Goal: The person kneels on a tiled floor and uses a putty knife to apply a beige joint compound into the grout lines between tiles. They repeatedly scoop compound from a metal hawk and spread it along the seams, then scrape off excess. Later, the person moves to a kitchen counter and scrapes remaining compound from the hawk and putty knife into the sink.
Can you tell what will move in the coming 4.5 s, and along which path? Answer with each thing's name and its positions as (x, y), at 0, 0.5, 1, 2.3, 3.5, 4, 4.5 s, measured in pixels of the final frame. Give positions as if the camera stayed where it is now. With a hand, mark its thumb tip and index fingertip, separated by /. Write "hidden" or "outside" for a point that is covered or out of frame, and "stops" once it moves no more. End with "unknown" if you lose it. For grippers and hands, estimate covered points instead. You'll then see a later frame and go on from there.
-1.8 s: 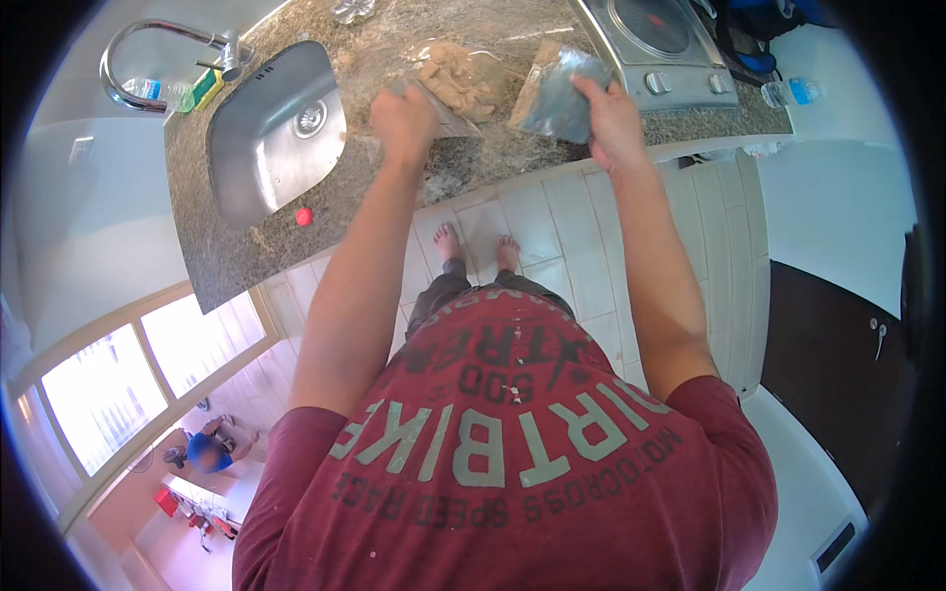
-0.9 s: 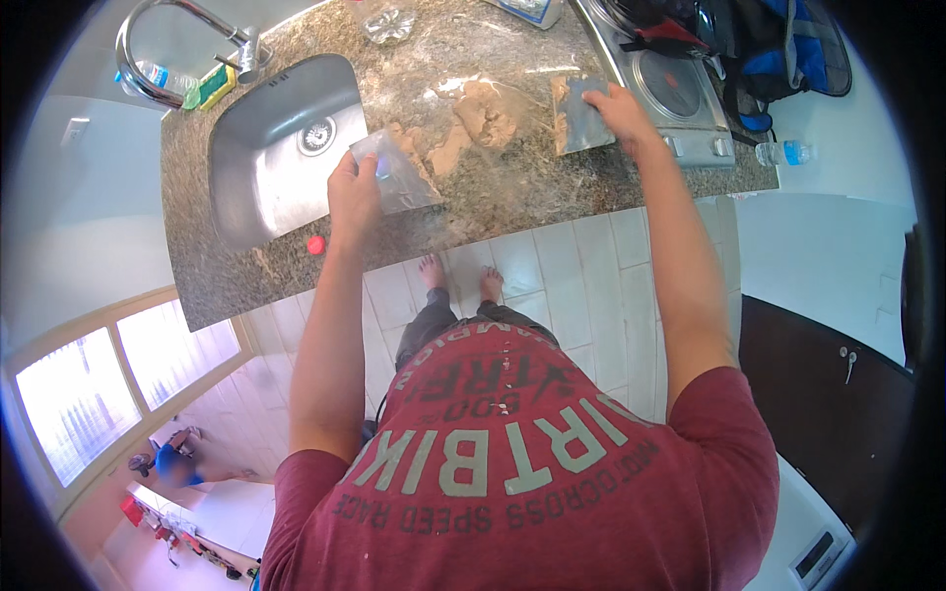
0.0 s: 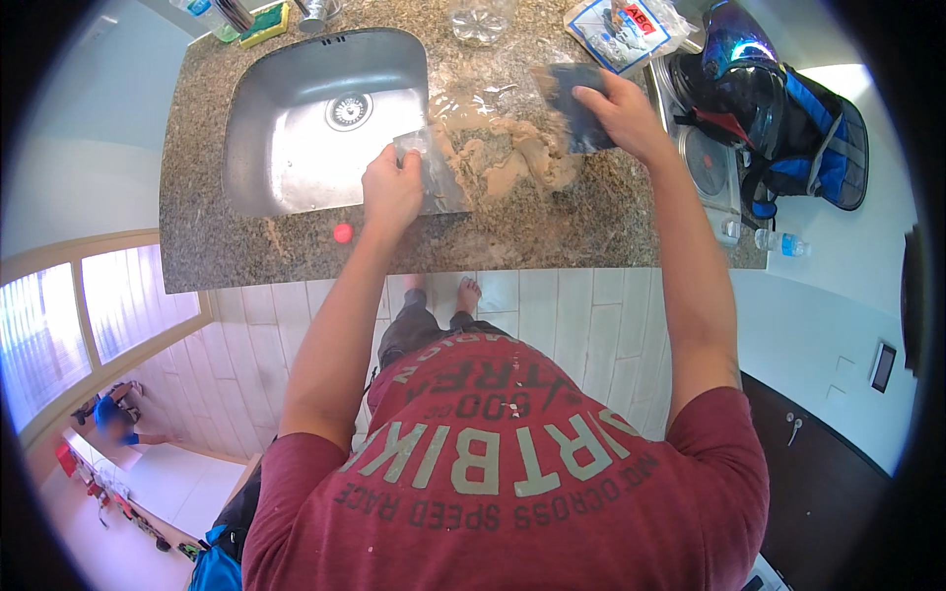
light silver metal scraper blade: (435, 171) (497, 149) (521, 161) (513, 175) (501, 124) (470, 167) (467, 133)
dark blue steel scraper blade: (576, 108) (597, 177) (585, 142) (565, 86) (545, 123) (540, 167) (591, 216)
lump of beige putty: (510, 155) (548, 155) (546, 154) (542, 148) (526, 140) (517, 137) (535, 152)
left hand: (415, 151)/(410, 163) (482, 124)/(472, 131) (509, 124)/(499, 136) (494, 165)/(495, 168) (499, 99)/(492, 109) (454, 148)/(465, 154) (471, 96)/(459, 98)
right hand: (578, 90)/(577, 83) (609, 161)/(606, 158) (588, 128)/(588, 120) (547, 74)/(555, 54) (556, 143)/(554, 132) (555, 165)/(534, 154) (610, 215)/(603, 222)

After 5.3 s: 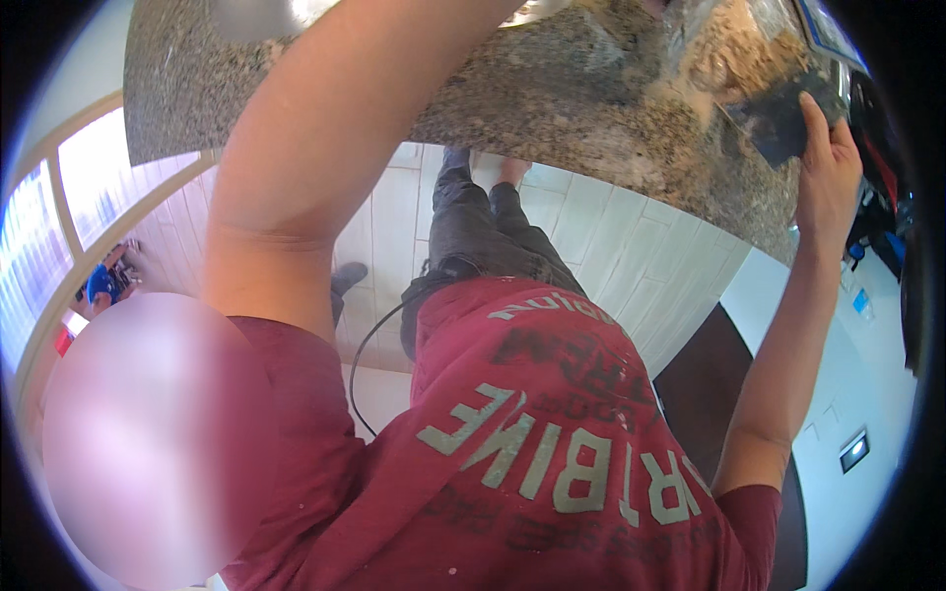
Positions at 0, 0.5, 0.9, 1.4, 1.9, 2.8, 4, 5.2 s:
light silver metal scraper blade: (683, 33) outside (675, 42) (698, 32) (684, 107) (689, 75) (678, 38) outside
dark blue steel scraper blade: (779, 118) (823, 141) (815, 175) (745, 140) (784, 108) (752, 147) (744, 161) (703, 3)
lump of beige putty: (739, 52) (719, 45) (765, 71) (765, 71) (790, 70) (774, 77) (769, 77) (701, 65)
left hand: outside outside outside outside (695, 74)/(658, 70) (677, 35)/(693, 46) outside unknown
right hand: (802, 99)/(794, 101) (850, 154)/(835, 131) (836, 170)/(824, 144) (778, 159)/(768, 146) (812, 126)/(800, 125) (752, 199)/(758, 143) (752, 204)/(758, 167) outside

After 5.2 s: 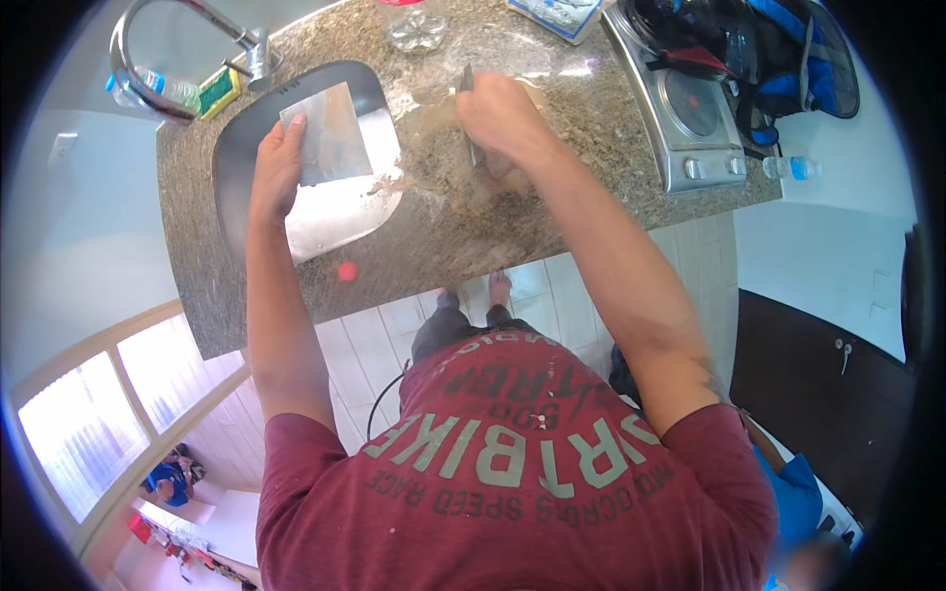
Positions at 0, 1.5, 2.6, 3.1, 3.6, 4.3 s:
light silver metal scraper blade: (325, 136) (277, 243) (424, 238) (466, 151) (484, 110) (464, 198)
dark blue steel scraper blade: (470, 118) (428, 92) (496, 91) (597, 123) (542, 104) (536, 116)
lump of beige putty: (495, 160) (492, 138) (500, 140) (517, 145) (538, 139) (522, 150)
left hand: (300, 118)/(317, 116) (240, 239)/(254, 226) (401, 224)/(409, 219) (451, 127)/(438, 133) (466, 81)/(451, 89) (444, 177)/(440, 190)
right hand: (469, 99)/(476, 103) (417, 66)/(428, 61) (477, 89)/(463, 83) (606, 110)/(601, 110) (561, 117)/(554, 105) (566, 122)/(547, 115)

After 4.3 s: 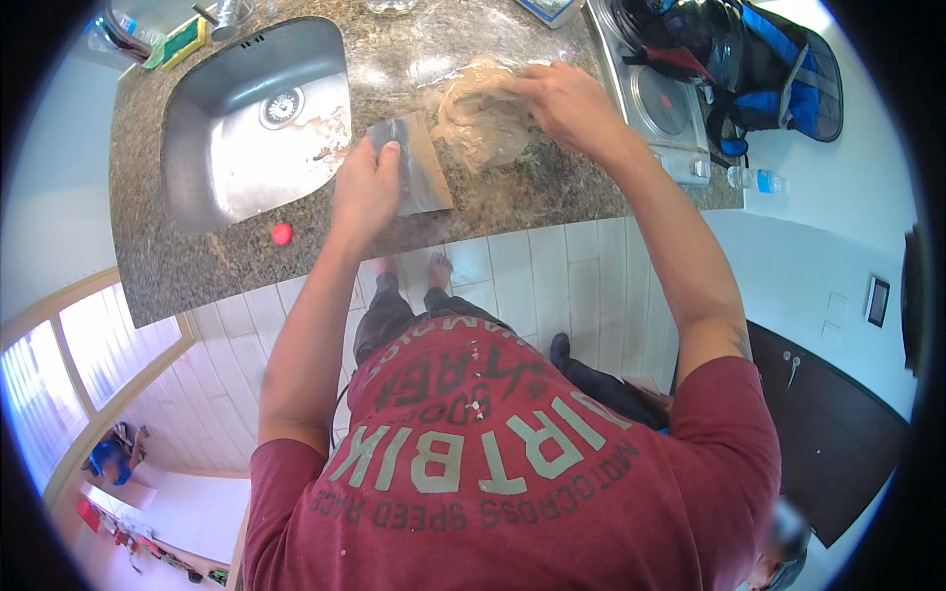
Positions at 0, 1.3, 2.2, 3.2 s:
light silver metal scraper blade: (411, 165) (427, 71) (435, 102) (411, 128)
dark blue steel scraper blade: (500, 89) (507, 82) (514, 120) (502, 113)
lump of beige putty: (479, 118) (480, 105) (499, 102) (475, 102)
left hand: (393, 141)/(388, 155) (413, 71)/(408, 61) (403, 102)/(438, 96) (403, 139)/(421, 116)
right hand: (529, 98)/(510, 89) (528, 100)/(514, 77) (535, 141)/(508, 131) (524, 128)/(499, 113)

